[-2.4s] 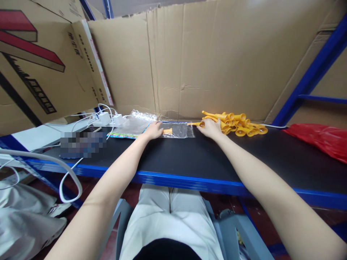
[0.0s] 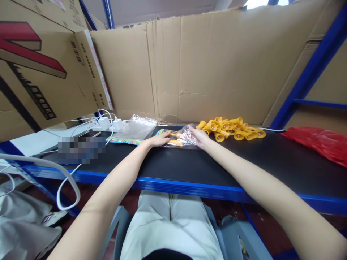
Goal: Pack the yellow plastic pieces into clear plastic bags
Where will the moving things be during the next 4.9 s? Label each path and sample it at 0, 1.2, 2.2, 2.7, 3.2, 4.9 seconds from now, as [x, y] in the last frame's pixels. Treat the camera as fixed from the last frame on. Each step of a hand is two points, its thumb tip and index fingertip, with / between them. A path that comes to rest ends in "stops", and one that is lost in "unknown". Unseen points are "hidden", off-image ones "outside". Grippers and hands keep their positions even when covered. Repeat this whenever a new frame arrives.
yellow plastic horn: hidden [189, 131] [196, 120] [201, 136] [192, 133] [178, 133]
right hand: [189, 125]/[188, 128] [192, 132]/[191, 132] [199, 122]/[201, 119] [210, 137]/[211, 137] [199, 137]/[200, 136] [188, 135]/[191, 136]

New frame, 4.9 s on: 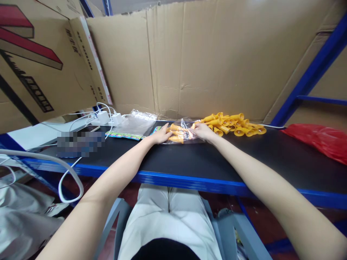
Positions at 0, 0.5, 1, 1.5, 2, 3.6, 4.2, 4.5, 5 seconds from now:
right hand: [188, 130]/[191, 131] [187, 130]/[191, 131] [191, 132]/[191, 128] [187, 136]/[187, 133] [183, 135]/[182, 136] [200, 123]/[197, 121] [205, 130]/[203, 127] [209, 131]/[209, 125] [202, 127]/[198, 121]

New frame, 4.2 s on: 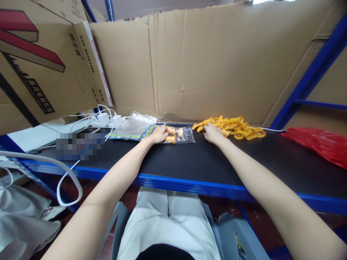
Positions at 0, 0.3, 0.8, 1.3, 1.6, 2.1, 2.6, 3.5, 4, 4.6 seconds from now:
yellow plastic horn: hidden hidden [198, 125] [198, 127] [199, 117] [192, 130] [181, 131] [173, 132] [173, 132] hidden
left hand: [167, 133]/[167, 134] [168, 133]/[168, 134] [169, 133]/[169, 134] [170, 134]/[170, 135] [170, 133]/[170, 135] [170, 133]/[171, 134] [170, 132]/[172, 131] [167, 124]/[168, 129] [167, 124]/[168, 127] [167, 127]/[169, 128]
right hand: [205, 133]/[203, 130] [209, 134]/[209, 128] [202, 130]/[197, 124] [200, 127]/[199, 126] [200, 119]/[201, 118] [195, 125]/[196, 128] [192, 128]/[190, 129] [192, 133]/[194, 141] [189, 135]/[193, 142] [191, 137]/[186, 136]

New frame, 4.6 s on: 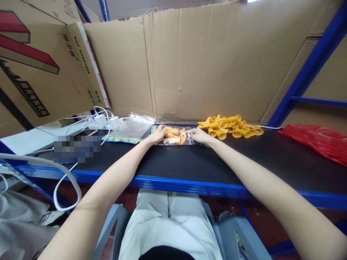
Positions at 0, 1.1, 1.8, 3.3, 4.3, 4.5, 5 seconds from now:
yellow plastic horn: hidden [205, 126] [203, 127] [201, 115] [192, 134] [190, 133] [185, 137]
right hand: [189, 137]/[184, 136] [183, 137]/[182, 137] [203, 130]/[200, 128] [200, 119]/[201, 117] [193, 130]/[191, 128] [192, 130]/[189, 127] [187, 133]/[188, 133]

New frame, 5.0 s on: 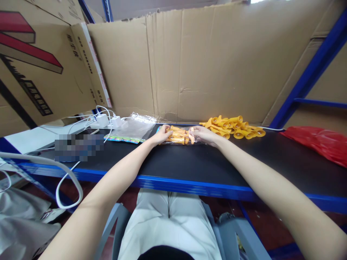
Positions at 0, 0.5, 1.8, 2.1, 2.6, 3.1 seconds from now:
clear plastic bag with colorful header: [177, 135] [178, 135] [175, 141] [176, 143] [178, 147] [177, 150]
left hand: [172, 132]/[171, 128] [167, 125]/[168, 125] [164, 125]/[164, 126] [166, 127]/[167, 130] [167, 128]/[165, 130] [166, 133]/[167, 130]

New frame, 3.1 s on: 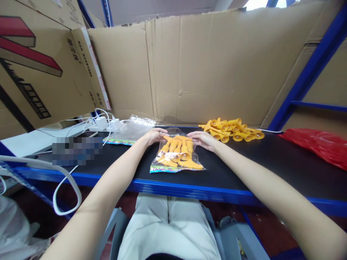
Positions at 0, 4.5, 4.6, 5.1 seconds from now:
clear plastic bag with colorful header: [177, 152] hidden [273, 137] [273, 137]
left hand: [165, 136]/[166, 133] [149, 133]/[145, 125] [149, 135]/[144, 128] [150, 136]/[147, 135]

